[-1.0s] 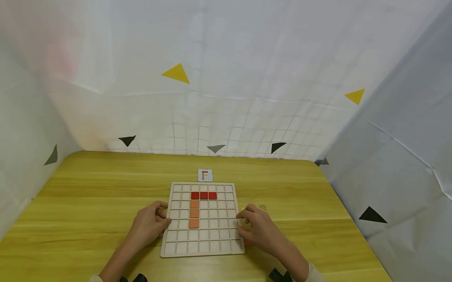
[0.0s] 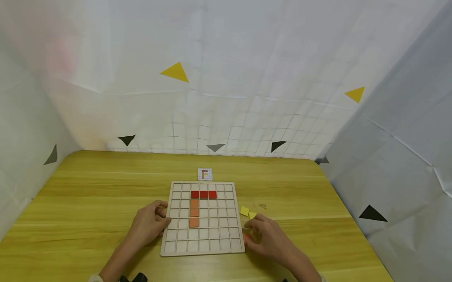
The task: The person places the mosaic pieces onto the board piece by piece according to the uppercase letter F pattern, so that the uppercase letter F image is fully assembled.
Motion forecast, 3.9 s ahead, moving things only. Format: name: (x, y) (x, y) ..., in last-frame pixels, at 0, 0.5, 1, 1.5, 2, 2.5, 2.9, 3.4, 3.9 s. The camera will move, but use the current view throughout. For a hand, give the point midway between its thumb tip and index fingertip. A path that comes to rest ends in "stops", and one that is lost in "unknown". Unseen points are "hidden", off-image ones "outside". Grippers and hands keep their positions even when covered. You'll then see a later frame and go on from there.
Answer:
orange square tile: (246, 240) (247, 240) (248, 239) (248, 236) (244, 234) (235, 233) (227, 233) (218, 233) (209, 234)
right hand: (250, 235) (251, 241) (252, 241) (252, 240) (247, 237) (238, 236) (230, 235) (220, 236) (213, 237)

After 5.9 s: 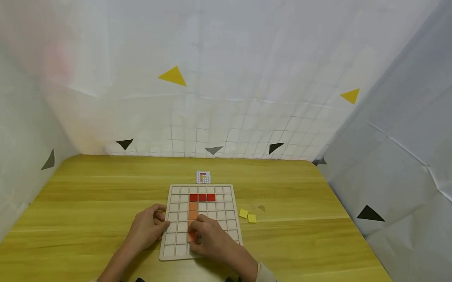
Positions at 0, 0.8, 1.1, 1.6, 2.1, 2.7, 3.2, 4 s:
right hand: (196, 240) (195, 241) (196, 239) (209, 233) (222, 231) (237, 230) (248, 227) (256, 219)

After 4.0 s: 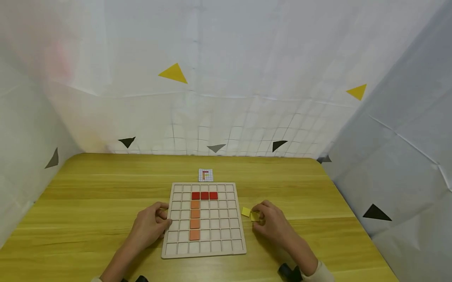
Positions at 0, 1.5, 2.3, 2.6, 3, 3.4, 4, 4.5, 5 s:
yellow square tile: (255, 216) (251, 218) (241, 216) (237, 213) (232, 212) (228, 212) (219, 213) (213, 213) (207, 213)
right hand: (258, 218) (255, 219) (244, 218) (240, 215) (235, 214) (230, 214) (222, 215) (216, 215) (210, 215)

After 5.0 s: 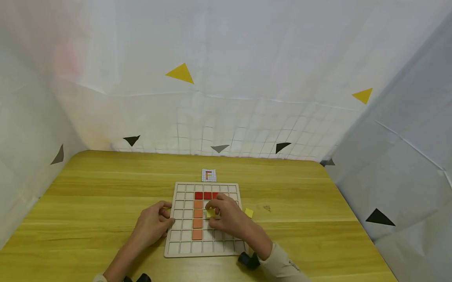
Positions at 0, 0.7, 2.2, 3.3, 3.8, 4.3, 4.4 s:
right hand: (213, 215) (210, 215) (233, 210) (248, 214) (250, 215) (250, 213) (249, 212)

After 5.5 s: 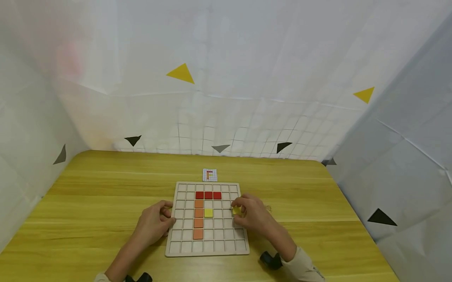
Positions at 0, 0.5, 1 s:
yellow square tile: (237, 210) (231, 211) (227, 211)
right hand: (238, 213) (233, 213) (228, 213)

